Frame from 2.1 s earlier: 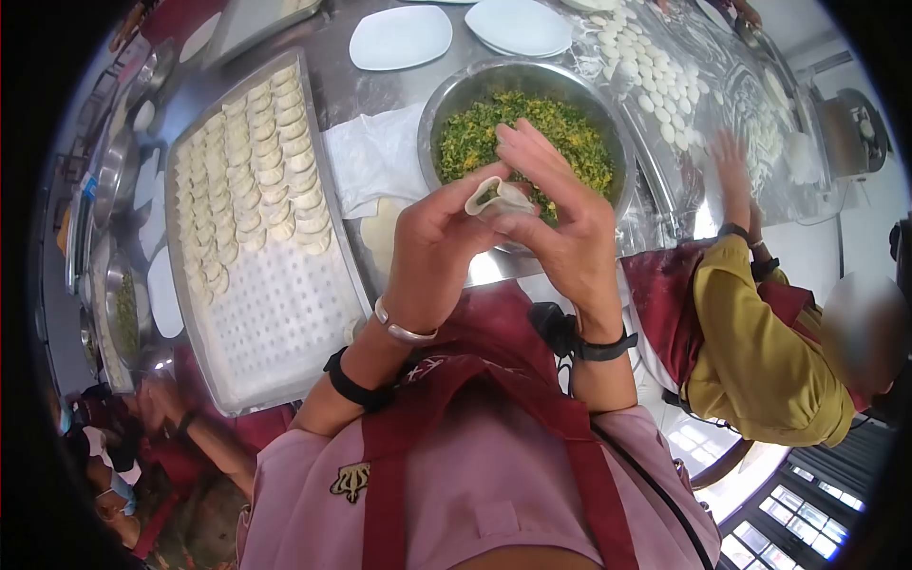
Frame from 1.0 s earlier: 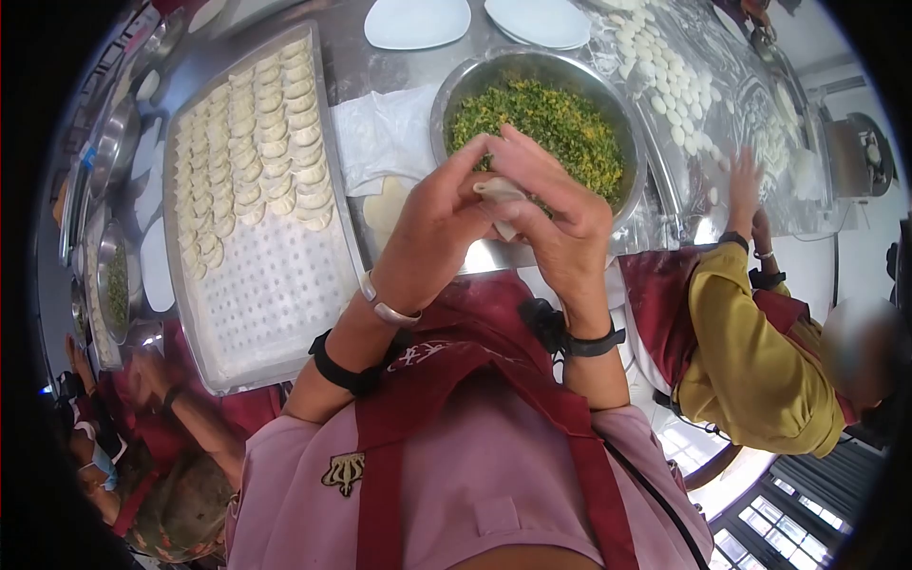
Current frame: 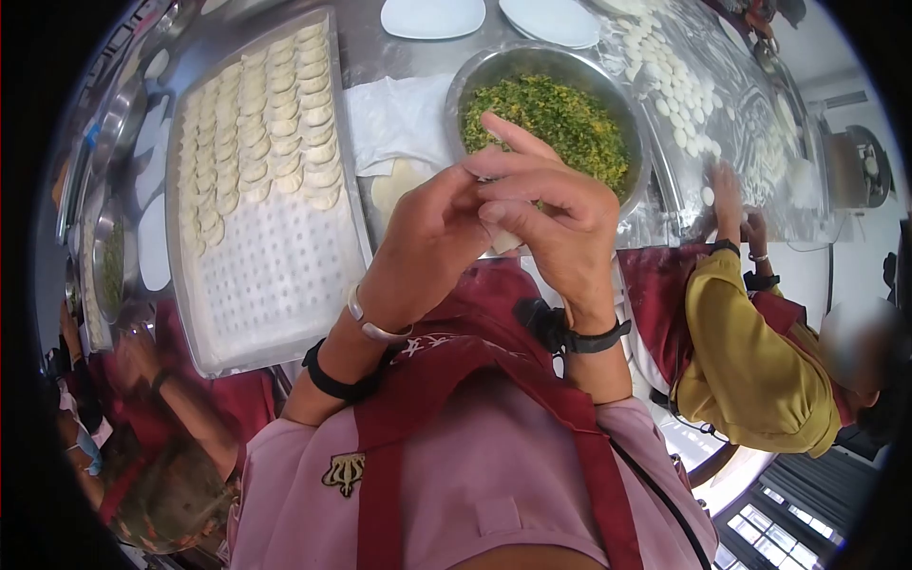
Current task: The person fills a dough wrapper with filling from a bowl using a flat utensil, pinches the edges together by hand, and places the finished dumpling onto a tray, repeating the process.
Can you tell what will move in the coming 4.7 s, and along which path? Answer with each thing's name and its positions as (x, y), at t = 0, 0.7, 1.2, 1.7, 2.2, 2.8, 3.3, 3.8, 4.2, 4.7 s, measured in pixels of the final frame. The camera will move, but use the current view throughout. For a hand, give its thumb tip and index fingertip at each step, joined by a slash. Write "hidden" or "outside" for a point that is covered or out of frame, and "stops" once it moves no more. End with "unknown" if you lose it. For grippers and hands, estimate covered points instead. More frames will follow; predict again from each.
crescent dumpling: (499, 221) (442, 243) (433, 253) (432, 271) (429, 266) (432, 291) (429, 267) (426, 269) (425, 285) (425, 266)
left hand: (493, 223)/(506, 168) (447, 259)/(448, 213) (393, 265)/(433, 210) (399, 260)/(439, 218) (394, 262)/(434, 220) (405, 273)/(447, 240) (394, 266)/(433, 219) (392, 268)/(431, 222) (387, 265)/(427, 241) (431, 291)/(438, 233)
right hand: (484, 217)/(481, 196) (424, 252)/(417, 202) (429, 257)/(427, 196) (422, 277)/(417, 212) (447, 266)/(440, 239) (439, 282)/(426, 269) (440, 265)/(439, 239) (443, 267)/(436, 240) (438, 272)/(425, 256) (441, 259)/(434, 233)

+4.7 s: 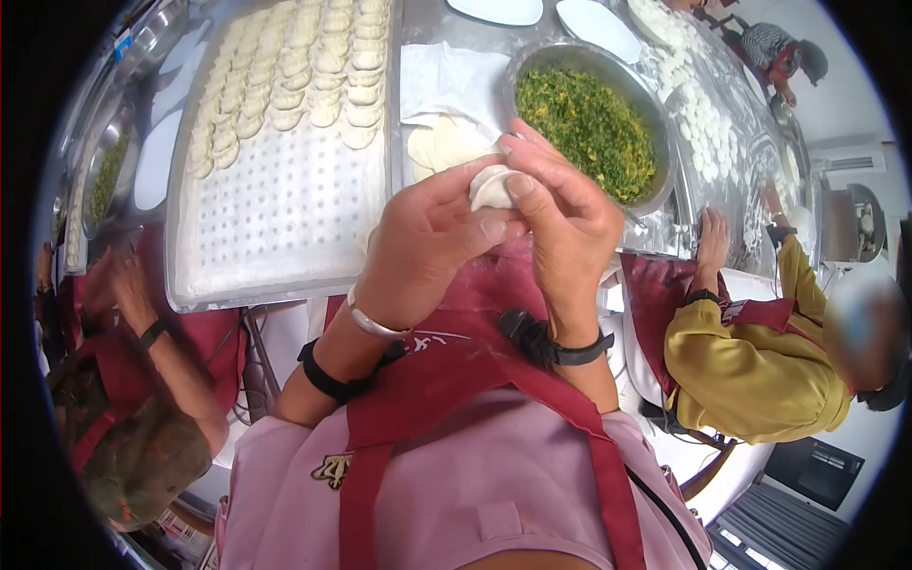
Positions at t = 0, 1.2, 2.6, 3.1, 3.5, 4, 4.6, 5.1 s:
crescent dumpling: (493, 188) (485, 186) (484, 199) (558, 238) (581, 250) (572, 215) (538, 217) (529, 214)
left hand: (501, 209)/(508, 163) (478, 198)/(482, 158) (489, 218)/(500, 186) (554, 236)/(559, 213) (580, 248)/(584, 227) (566, 212)/(572, 196) (515, 216)/(537, 211) (517, 220)/(528, 185)
right hand: (510, 185)/(511, 156) (502, 196)/(505, 178) (502, 217)/(499, 183) (637, 245)/(654, 232) (608, 228)/(622, 218) (696, 238)/(700, 216) (563, 221)/(541, 188) (517, 218)/(521, 172)

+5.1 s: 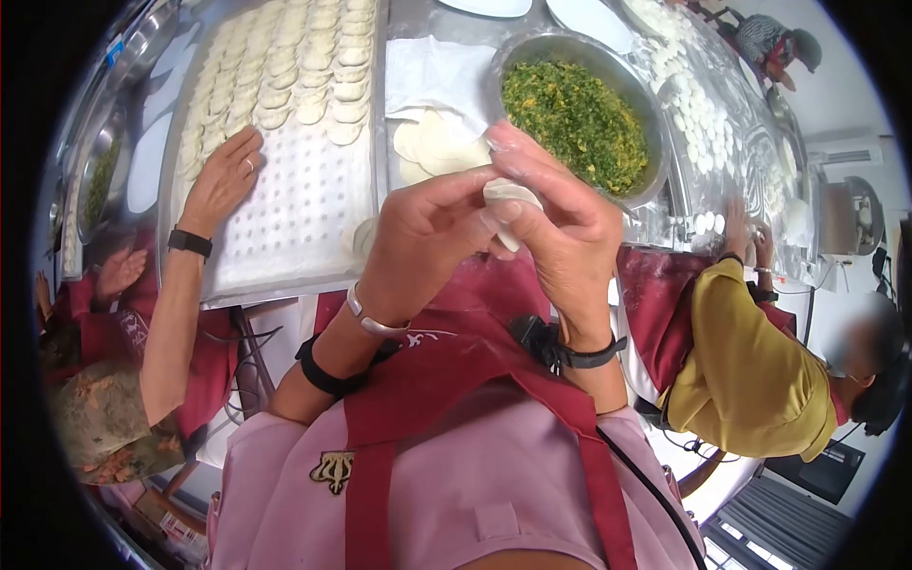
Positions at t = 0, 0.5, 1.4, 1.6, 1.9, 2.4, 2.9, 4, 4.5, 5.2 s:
crescent dumpling: (510, 205) (489, 235) (482, 207) (486, 192) (461, 199) (447, 190) (440, 202) (440, 225) (429, 217) (430, 209)
left hand: (498, 211)/(510, 176) (490, 224)/(504, 191) (456, 191)/(495, 170) (461, 193)/(492, 162) (429, 172)/(474, 152) (415, 174)/(460, 152) (414, 176)/(462, 154) (397, 178)/(451, 182) (392, 174)/(448, 193) (395, 189)/(445, 180)
right hand: (497, 209)/(500, 162) (471, 219)/(472, 201) (468, 219)/(470, 163) (464, 209)/(471, 138) (448, 211)/(452, 142) (459, 192)/(463, 135) (465, 188)/(462, 173) (432, 231)/(430, 218) (438, 203)/(429, 187) (421, 227)/(432, 157)

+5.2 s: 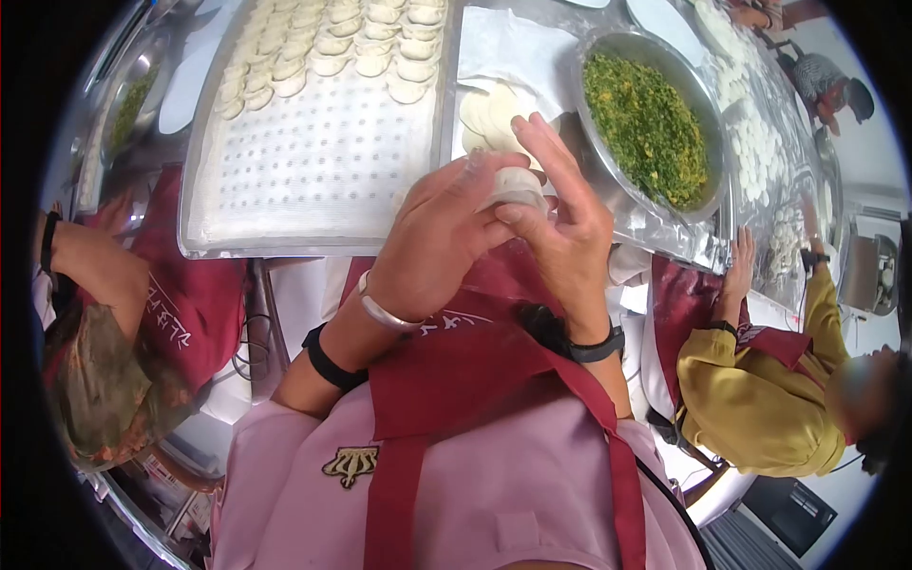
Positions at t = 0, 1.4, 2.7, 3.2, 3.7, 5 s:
crescent dumpling: (516, 190) (363, 199) (377, 201) (388, 187) (399, 174) (399, 174)
round dough wrapper: hidden hidden (503, 121) (503, 121) (513, 125) (545, 202)
left hand: (481, 159)/(530, 161) (373, 196)/(364, 183) (360, 204)/(350, 176) (397, 212)/(396, 186) (407, 217)/(409, 187) (530, 212)/(543, 203)
right hand: (497, 205)/(520, 133) (590, 206)/(587, 183) (525, 128)/(529, 97) (504, 127)/(506, 99) (517, 102)/(513, 92) (576, 185)/(570, 159)

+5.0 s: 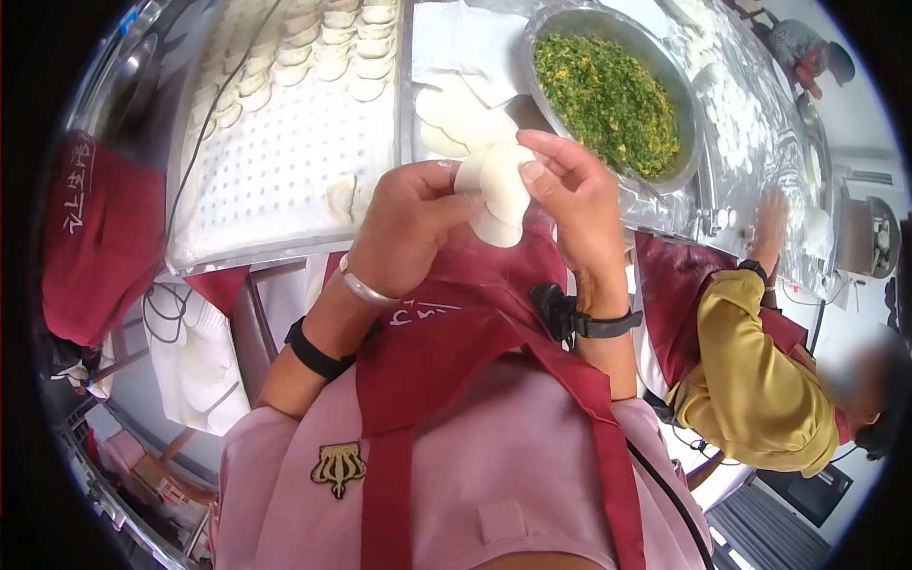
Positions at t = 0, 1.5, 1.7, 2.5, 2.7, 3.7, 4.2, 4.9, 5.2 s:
round dough wrapper: (499, 185) (497, 188) (521, 180) (514, 161) (511, 156) (509, 113) (528, 85) (552, 85) (554, 99)
flat metal filling spatula: (644, 185) (644, 185) (634, 155) (615, 120) (622, 120) (610, 108) (625, 101) (611, 113) (614, 129)
left hand: (477, 196)/(493, 186) (504, 194)/(518, 162) (527, 180)/(541, 154) (510, 150)/(533, 133) (505, 146)/(530, 129) (513, 119)/(527, 92) (540, 83)/(548, 66) (532, 32)/(579, 46) (532, 50)/(582, 63)
right hand: (524, 164)/(520, 139) (651, 189)/(673, 174) (645, 164)/(652, 154) (623, 121)/(623, 113) (655, 127)/(650, 122) (652, 118)/(639, 111) (668, 123)/(652, 112) (649, 165)/(655, 142) (676, 150)/(659, 137)

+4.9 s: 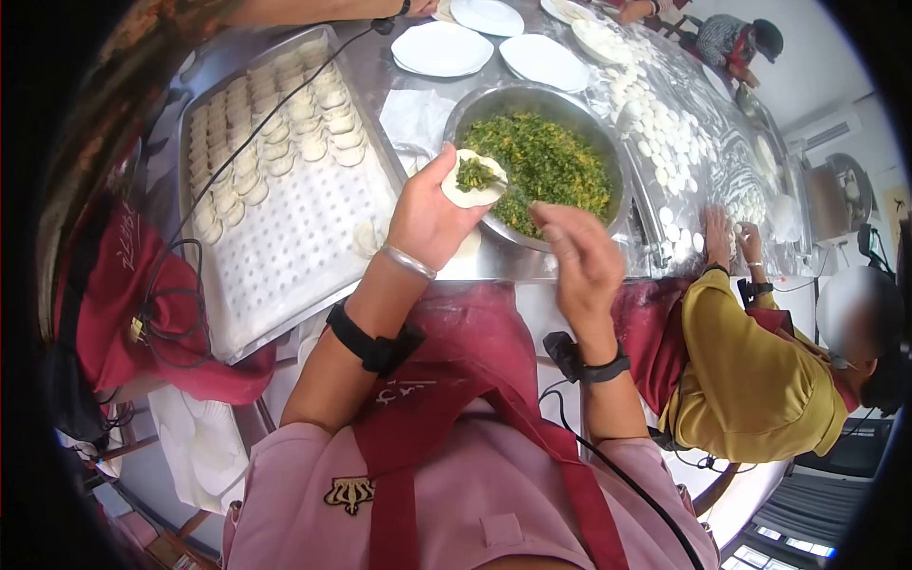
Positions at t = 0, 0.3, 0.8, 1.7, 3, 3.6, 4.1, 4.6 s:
round dough wrapper: (473, 178) (474, 191) (470, 206) (459, 217) (418, 208) (416, 220) (414, 228) (417, 235)
flat metal filling spatula: (513, 194) (526, 202) (520, 200) (529, 244) hidden hidden hidden hidden
left hand: (445, 144)/(485, 142) (445, 160)/(486, 158) (445, 177)/(485, 177) (441, 207)/(468, 196) (406, 218)/(406, 184) (416, 231)/(417, 194) (413, 231)/(413, 197) (418, 245)/(424, 213)
right hand: (548, 227)/(548, 207) (577, 205)/(564, 198) (580, 202)/(564, 195) (513, 250)/(522, 220) (441, 219)/(450, 187) (438, 221)/(437, 199) (427, 230)/(426, 212) (430, 244)/(428, 210)

